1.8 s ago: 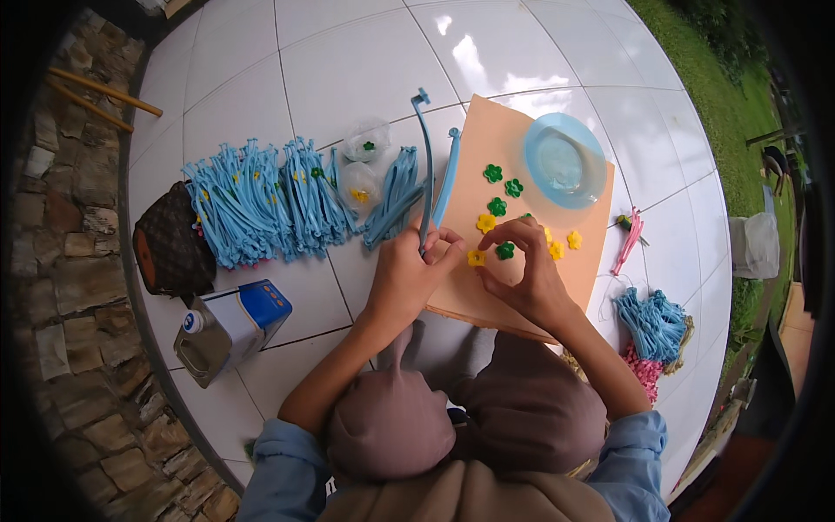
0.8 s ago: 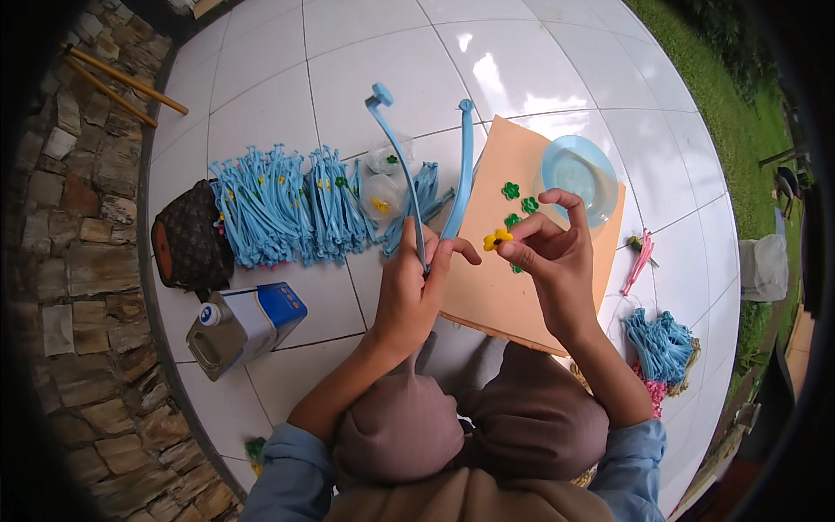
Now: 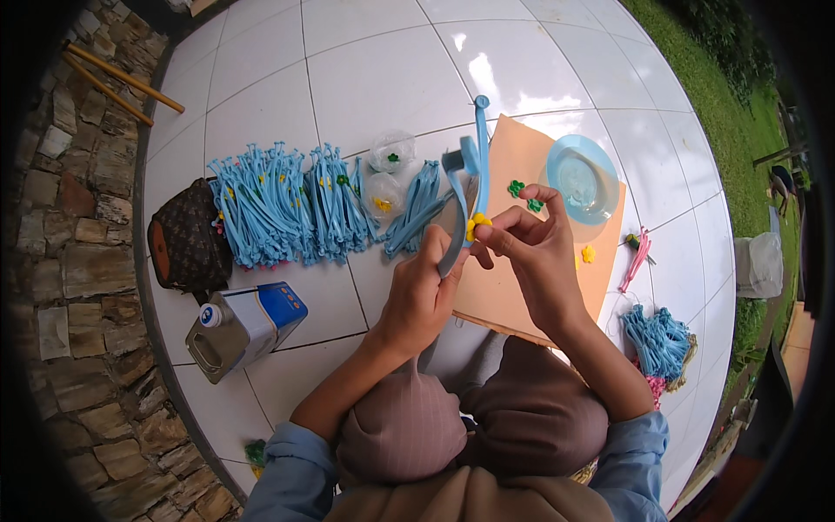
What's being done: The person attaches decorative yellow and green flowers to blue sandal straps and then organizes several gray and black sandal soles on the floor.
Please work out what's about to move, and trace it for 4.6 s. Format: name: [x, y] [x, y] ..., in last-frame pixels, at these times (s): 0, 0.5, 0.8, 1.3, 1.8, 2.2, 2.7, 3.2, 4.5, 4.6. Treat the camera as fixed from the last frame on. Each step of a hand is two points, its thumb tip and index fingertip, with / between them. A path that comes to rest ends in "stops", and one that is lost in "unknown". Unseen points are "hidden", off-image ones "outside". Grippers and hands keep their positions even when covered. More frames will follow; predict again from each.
light blue sandal strap: [454, 248] [450, 247] [456, 244] [430, 260] [496, 290] [493, 287] [476, 276] [461, 297] [492, 236] [485, 218]
yellow plastic flower: [478, 226] [473, 222] [477, 217] [457, 260] [508, 279] [541, 292] [520, 296] [544, 336] [539, 276] [543, 278]
left hand: [462, 253]/[450, 251] [459, 250]/[447, 239] [457, 254]/[440, 259] [444, 286]/[424, 248] [503, 333]/[483, 329] [504, 327]/[486, 317] [486, 313]/[469, 293] [520, 318]/[500, 249] [532, 241]/[512, 253] [513, 227]/[501, 244]
right hand: [483, 229]/[519, 195] [472, 223]/[518, 167] [468, 221]/[521, 158] [481, 269]/[561, 136] [551, 309]/[629, 235] [564, 264]/[612, 207] [540, 276]/[589, 213] [535, 346]/[561, 349] [545, 266]/[553, 237] [545, 259]/[548, 231]

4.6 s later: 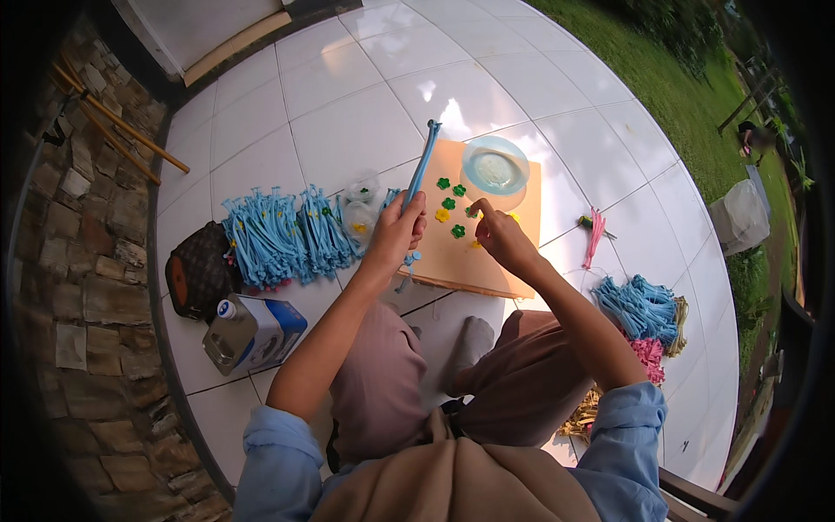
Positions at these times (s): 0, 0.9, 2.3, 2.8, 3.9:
light blue sandal strap: [411, 198] [426, 224] [436, 192] stops
left hand: [424, 195]/[423, 211] [446, 227]/[436, 224] [464, 253]/[463, 244] [467, 253]/[466, 240] [421, 242]/[411, 206]
right hand: [481, 236]/[476, 212] [500, 208]/[505, 191] [496, 267]/[483, 253] [502, 258]/[493, 243] [496, 243]/[491, 211]

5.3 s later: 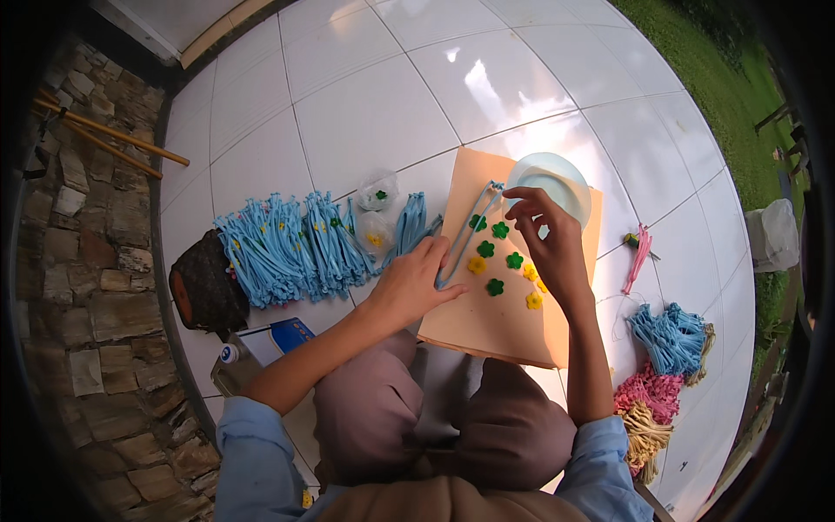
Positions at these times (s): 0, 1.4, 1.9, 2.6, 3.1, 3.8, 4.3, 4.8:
light blue sandal strap: [463, 241] [526, 287] [518, 230] [472, 224] [425, 205] [429, 232] [450, 252] [474, 240]
green plastic flower: [494, 287] [494, 287] [494, 287] [494, 287] [494, 287] [492, 293] [484, 323] [533, 307]
left hand: [457, 284]/[440, 264] [457, 294]/[532, 281] [429, 216]/[453, 224] [456, 245]/[460, 273] [418, 200]/[427, 227] [453, 238]/[443, 244] [489, 281]/[475, 277] [474, 272]/[485, 280]
right hand: [520, 216]/[512, 195] [502, 342]/[554, 239] [561, 306]/[619, 220] [555, 233]/[597, 167] [511, 278]/[515, 233] [498, 288]/[534, 229] [495, 314]/[526, 286] [545, 306]/[633, 248]

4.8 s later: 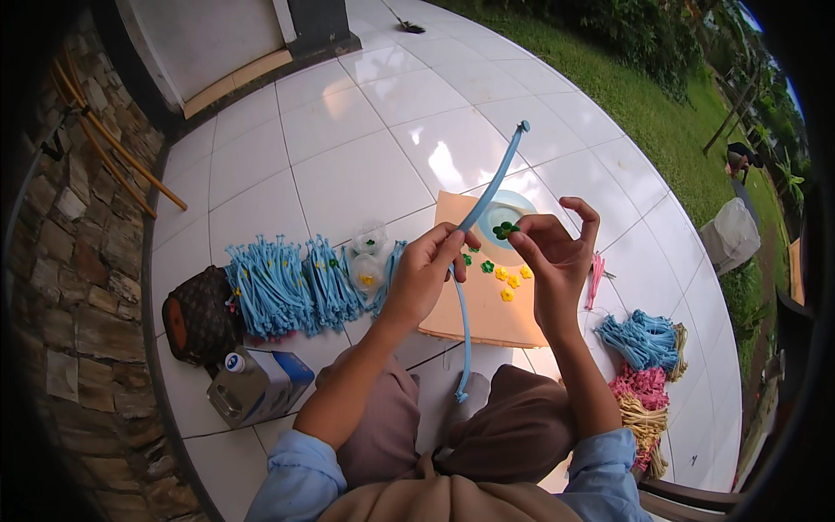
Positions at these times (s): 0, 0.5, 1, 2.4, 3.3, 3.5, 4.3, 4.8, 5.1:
light blue sandal strap: [462, 232] [478, 239] [484, 241] [395, 164] hidden hidden hidden hidden hidden
light blue sandal strap: hidden hidden hidden hidden [378, 263] [399, 257] [400, 245] [471, 277] [469, 273]
green plastic flower: [505, 231] [487, 227] [493, 229] [388, 128] hidden hidden hidden hidden hidden
left hand: [467, 233]/[473, 246] [475, 238]/[481, 257] [481, 243]/[482, 258] [390, 150]/[378, 129] [375, 268]/[382, 242] [385, 272]/[378, 269] [398, 269]/[387, 269] [444, 295]/[425, 274] [442, 270]/[423, 282]
right hand: [513, 237]/[557, 201] [499, 231]/[535, 212] [501, 230]/[542, 215] [411, 265]/[412, 211] [410, 266]/[403, 219] [486, 276]/[496, 247] [526, 338]/[542, 305] [524, 260]/[566, 205] [535, 268]/[581, 221]

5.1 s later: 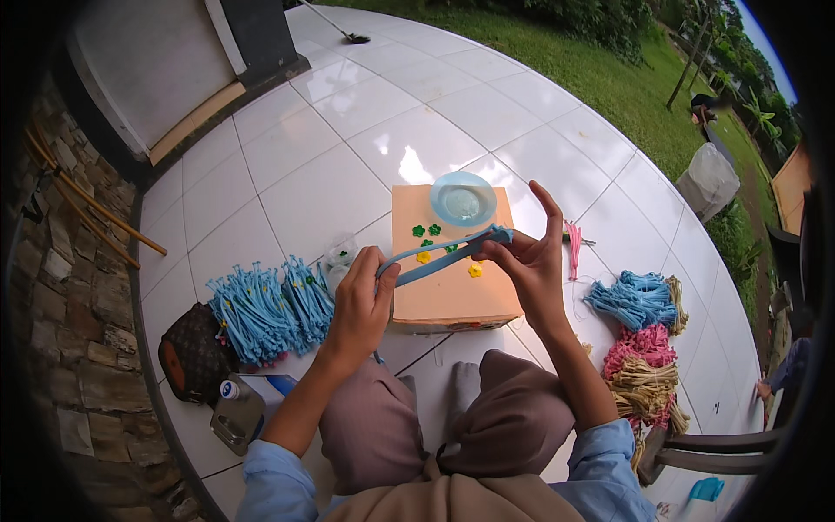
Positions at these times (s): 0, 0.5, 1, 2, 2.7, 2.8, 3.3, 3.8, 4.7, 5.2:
light blue sandal strap: [424, 261] [412, 266] [402, 269] [405, 278] [407, 272] [410, 273] [414, 265] [412, 268] [333, 258] [246, 236]
yellow plastic flower: [475, 270] [475, 270] [475, 270] [439, 271] [433, 253] [433, 251] [434, 252] [430, 247] [355, 237] [268, 246]
left hand: [397, 264]/[383, 278] [413, 265]/[392, 263] [413, 267]/[397, 270] [432, 270]/[404, 272] [418, 269]/[402, 281] [417, 270]/[405, 267] [424, 275]/[411, 285] [419, 276]/[405, 275] [342, 259]/[327, 267] [221, 242]/[185, 209]
right hand: [488, 244]/[530, 190] [504, 225]/[538, 198] [487, 267]/[489, 225] [453, 287]/[438, 262] [435, 250]/[462, 224] [435, 247]/[465, 224] [435, 250]/[464, 225] [422, 247]/[460, 204] [376, 223]/[353, 187] [297, 249]/[302, 242]

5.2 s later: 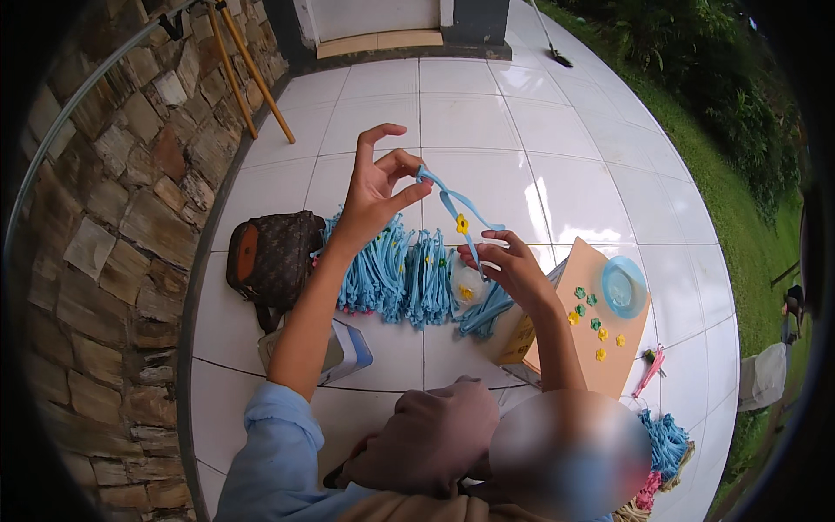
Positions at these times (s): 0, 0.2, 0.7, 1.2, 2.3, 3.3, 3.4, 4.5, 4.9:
light blue sandal strap: [450, 202] [440, 231] [423, 273] hidden hidden hidden hidden hidden hidden
yellow plastic flower: [462, 224] [451, 242] hidden hidden hidden hidden hidden hidden hidden
left hand: [433, 196]/[410, 133] [434, 209]/[418, 178] [427, 241]/[429, 229] [416, 239]/[409, 226] [463, 264]/[464, 267] [390, 425]/[402, 419] [372, 418]/[384, 411] [351, 476]/[339, 442] [378, 471]/[368, 436]
right hand: [484, 244]/[484, 237] [486, 266]/[472, 263] [453, 299]/[472, 299] [448, 242]/[466, 230] outside unknown

